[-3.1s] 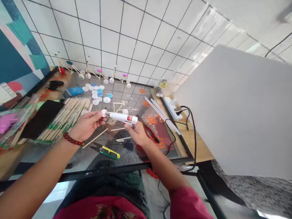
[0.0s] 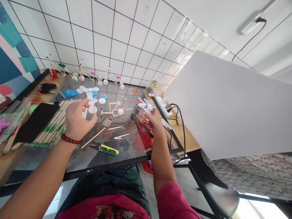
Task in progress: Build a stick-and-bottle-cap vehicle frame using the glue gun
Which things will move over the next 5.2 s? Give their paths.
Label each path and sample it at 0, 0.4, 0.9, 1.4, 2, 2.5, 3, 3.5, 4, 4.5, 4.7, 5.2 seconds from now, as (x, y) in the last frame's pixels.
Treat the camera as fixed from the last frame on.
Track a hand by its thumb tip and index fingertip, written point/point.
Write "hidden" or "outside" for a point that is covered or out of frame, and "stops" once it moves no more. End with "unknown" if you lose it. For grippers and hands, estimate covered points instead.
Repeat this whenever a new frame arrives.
white bottle cap: (93, 109) (95, 111) (80, 103) (75, 101) (92, 109) (93, 109) (102, 116) (103, 119) (104, 117) (94, 112) (90, 110) (93, 110)
long wooden stick: (94, 137) (94, 137) (94, 137) (94, 137) (94, 138) (102, 126) (119, 117) (116, 120) (119, 116) (110, 127) (108, 135) (108, 135)
left hand: (94, 114)/(90, 100) (98, 116)/(92, 102) (84, 105)/(68, 94) (79, 102)/(73, 99) (94, 112)/(92, 108) (94, 112)/(93, 106) (103, 119)/(104, 114) stops
right hand: (143, 112)/(150, 107) (135, 110)/(134, 103) (141, 113)/(143, 115) (103, 131)/(100, 131) (101, 133)/(101, 131) (109, 127)/(105, 127) (112, 118)/(110, 118) (111, 120)/(106, 121) (113, 117)/(112, 117) (106, 124)/(107, 125) (114, 126)/(113, 126) (126, 131)/(124, 133)

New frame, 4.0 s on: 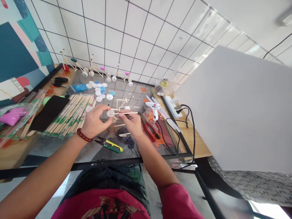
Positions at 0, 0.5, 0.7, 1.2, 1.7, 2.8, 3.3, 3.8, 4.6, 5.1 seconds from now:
white bottle cap: (110, 113) (102, 107) (98, 104) (101, 106) (106, 110) (113, 118) (114, 118) (119, 123) (119, 123) (114, 115)
long wooden stick: (126, 113) (116, 124) (113, 130) stops
short wooden stick: (125, 134) (125, 134) (125, 134) (124, 130) (123, 128) (120, 121) (126, 121) (124, 122) (119, 123) (118, 119)
right hand: (119, 113)/(119, 113) (113, 120)/(113, 121) (120, 123)/(119, 123) (131, 129)/(129, 131) (130, 125)/(128, 125) (123, 122)/(117, 122) (124, 123)/(117, 122) (125, 123)/(123, 125) (123, 124)/(122, 126) (124, 123)/(126, 115)

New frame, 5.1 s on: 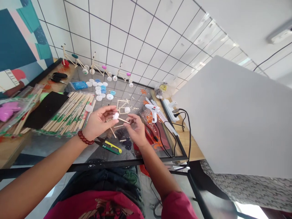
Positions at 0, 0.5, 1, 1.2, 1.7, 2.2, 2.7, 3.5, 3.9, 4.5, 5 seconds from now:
white bottle cap: (116, 116) (117, 121) (122, 120) (122, 120) (122, 117) (123, 116) (123, 116) (119, 121) (118, 120) (120, 119) (122, 116)
left hand: (119, 121)/(117, 109) (121, 125)/(121, 119) (121, 124)/(122, 115) (120, 122)/(121, 116) (114, 111)/(117, 111) (107, 106)/(106, 107) (112, 111)/(109, 112) (123, 127)/(121, 119) (123, 126)/(120, 119) (117, 118)/(117, 117) (89, 96)/(89, 104)
right hand: (125, 124)/(127, 116) (127, 122)/(124, 121) (125, 122)/(123, 123) (125, 122)/(123, 123) (126, 121)/(123, 122) (127, 120)/(125, 122) (126, 120)/(125, 122) (123, 124)/(121, 124) (123, 124)/(122, 123) (125, 122)/(124, 121) (127, 120)/(125, 120)

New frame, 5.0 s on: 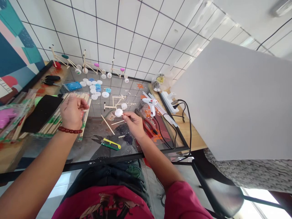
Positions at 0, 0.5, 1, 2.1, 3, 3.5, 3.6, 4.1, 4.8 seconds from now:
white bottle cap: (119, 113) (114, 120) (116, 118) (101, 115) (98, 116) (100, 123) stops
white bottle cap: (84, 107) (84, 107) (84, 107) (84, 107) (84, 107) (84, 107) (84, 108) (87, 103) (94, 104)
short wooden stick: (124, 115) (118, 120) (118, 119) (108, 115) (108, 113) (111, 121) stops
left hand: (81, 95)/(82, 104) (115, 126)/(117, 116) (115, 121)/(115, 116) (103, 120)/(105, 111) (103, 120)/(103, 115) (87, 107)/(86, 101) (87, 110)/(82, 101) (88, 106)/(86, 100) (101, 106)/(95, 100)
right hand: (123, 116)/(121, 116) (119, 121)/(117, 120) (119, 120)/(117, 120) (112, 130)/(116, 131) (124, 120)/(123, 121) (161, 105)/(167, 102) (155, 104)/(162, 101) (147, 106)/(148, 104) (148, 107)/(149, 102)

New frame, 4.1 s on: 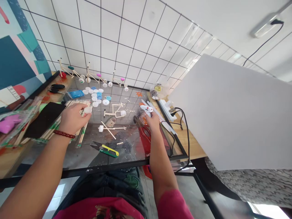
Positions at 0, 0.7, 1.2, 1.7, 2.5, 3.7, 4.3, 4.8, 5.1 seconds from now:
white hot glue gun: (147, 110) (148, 108) (123, 121) (121, 122) (122, 122) (128, 119) (123, 121) stops
white bottle cap: (88, 109) (95, 111) (104, 117) (105, 118) (106, 120) (105, 116) (107, 118) (104, 119) (104, 120)
left hand: (89, 113)/(88, 107) (101, 114)/(97, 108) (108, 120)/(106, 114) (109, 120)/(107, 115) (109, 122)/(108, 118) (108, 119)/(107, 112) (110, 121)/(107, 115) (108, 121)/(108, 117) (107, 121)/(108, 117)
right hand: (145, 114)/(146, 112) (145, 115)/(146, 109) (126, 127)/(125, 121) (125, 128)/(124, 121) (125, 128)/(123, 121) (129, 126)/(129, 119) (126, 127)/(125, 120) (125, 128)/(123, 122) (124, 129)/(123, 122)

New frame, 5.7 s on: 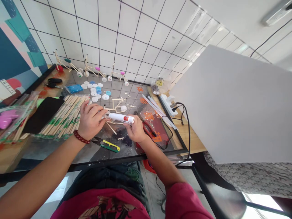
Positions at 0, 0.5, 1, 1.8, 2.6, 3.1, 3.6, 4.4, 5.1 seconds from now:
white hot glue gun: (121, 118) (123, 117) (131, 112) (132, 111) (124, 115) stops
white bottle cap: (104, 115) (104, 113) (104, 110) (101, 107) (104, 107) stops
left hand: (108, 117)/(109, 113) (108, 116)/(108, 111) (107, 113)/(105, 107) (105, 112)/(101, 104) (101, 108)/(106, 108) (103, 108)/(106, 108) (104, 109)/(104, 109) (103, 108)/(101, 111) (105, 111)/(103, 112)
right hand: (124, 124)/(123, 117) (125, 123)/(125, 116) (131, 119)/(131, 113) (131, 119)/(131, 113) (125, 123)/(126, 116) (125, 123)/(127, 115) (124, 124)/(124, 117) (125, 122)/(126, 115) (124, 123)/(124, 116)

